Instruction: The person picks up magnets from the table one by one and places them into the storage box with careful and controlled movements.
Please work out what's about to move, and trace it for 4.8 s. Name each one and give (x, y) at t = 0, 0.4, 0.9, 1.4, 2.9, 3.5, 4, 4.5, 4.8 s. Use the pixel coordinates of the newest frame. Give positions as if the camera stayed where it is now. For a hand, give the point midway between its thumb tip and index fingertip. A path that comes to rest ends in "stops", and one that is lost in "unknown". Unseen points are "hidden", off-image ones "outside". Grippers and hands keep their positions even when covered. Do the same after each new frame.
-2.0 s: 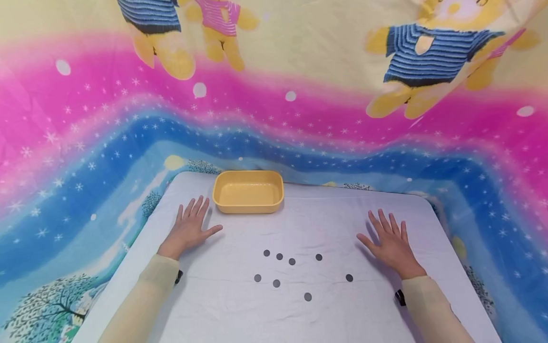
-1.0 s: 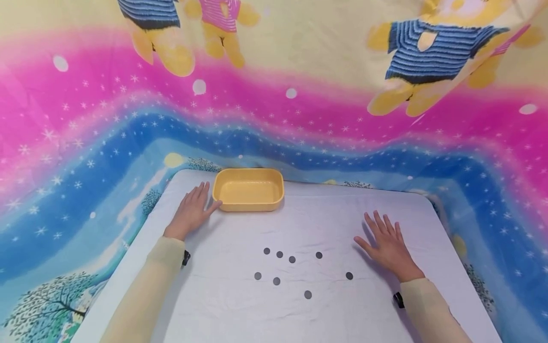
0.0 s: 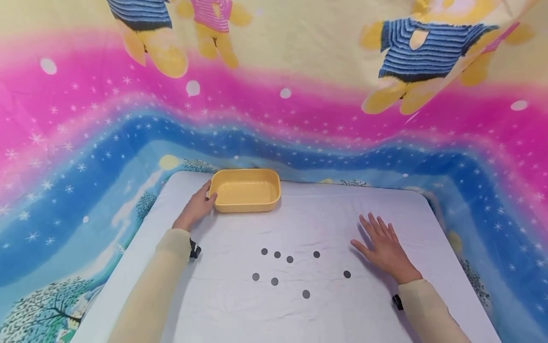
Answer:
yellow plastic storage box: (245, 190) (245, 190) (250, 191) (262, 195) (295, 209) (300, 211) stops
left hand: (214, 186) (214, 187) (219, 188) (231, 191) (269, 203) (277, 208) stops

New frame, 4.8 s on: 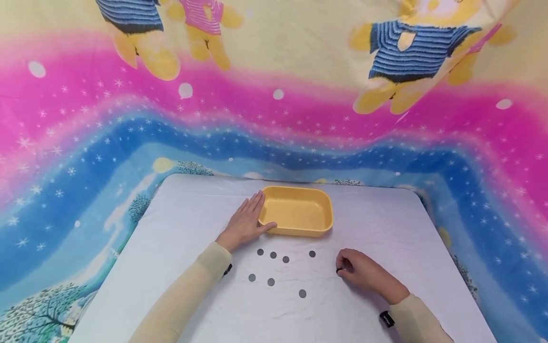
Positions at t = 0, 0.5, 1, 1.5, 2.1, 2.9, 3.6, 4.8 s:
small dark round magnet: (339, 271) (332, 250) (328, 220) (313, 210) (306, 211) stops
right hand: (342, 272) (335, 253) (330, 222) (316, 211) (309, 213) (307, 213) (308, 212) (323, 228)

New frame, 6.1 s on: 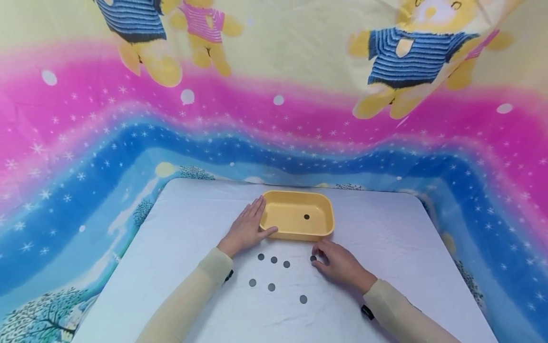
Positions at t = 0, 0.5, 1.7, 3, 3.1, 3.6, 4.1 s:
small dark round magnet: (313, 258) (313, 259) (312, 257) (305, 222) stops
right hand: (315, 262) (315, 263) (315, 260) (308, 224) stops

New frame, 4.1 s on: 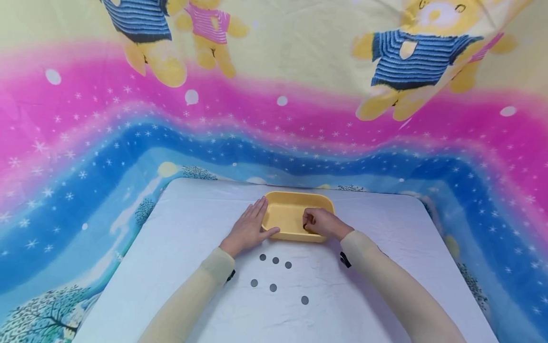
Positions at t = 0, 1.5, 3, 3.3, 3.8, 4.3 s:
right hand: (308, 227) (309, 219) (312, 268) (309, 285) (309, 302) (310, 305)

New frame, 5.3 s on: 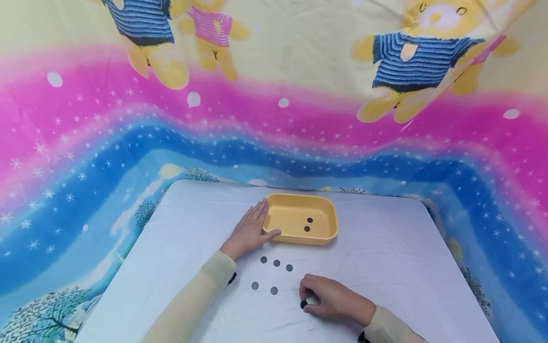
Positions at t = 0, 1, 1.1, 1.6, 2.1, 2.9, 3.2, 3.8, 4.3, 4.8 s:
small dark round magnet: (303, 304) (303, 287) (304, 280) (313, 251) (314, 232) (314, 223) stops
right hand: (307, 307) (308, 290) (309, 284) (316, 254) (318, 235) (318, 225) stops

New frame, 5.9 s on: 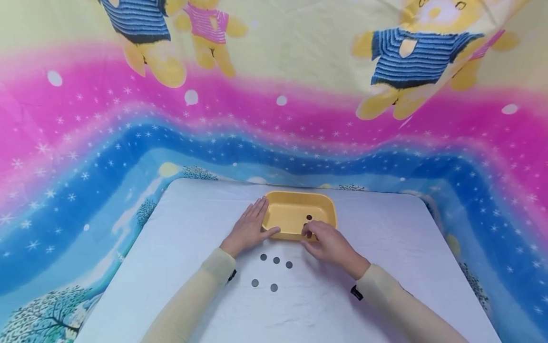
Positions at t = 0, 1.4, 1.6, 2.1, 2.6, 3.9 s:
right hand: (305, 241) (291, 267) (291, 268) (290, 268) (289, 268) (290, 261)

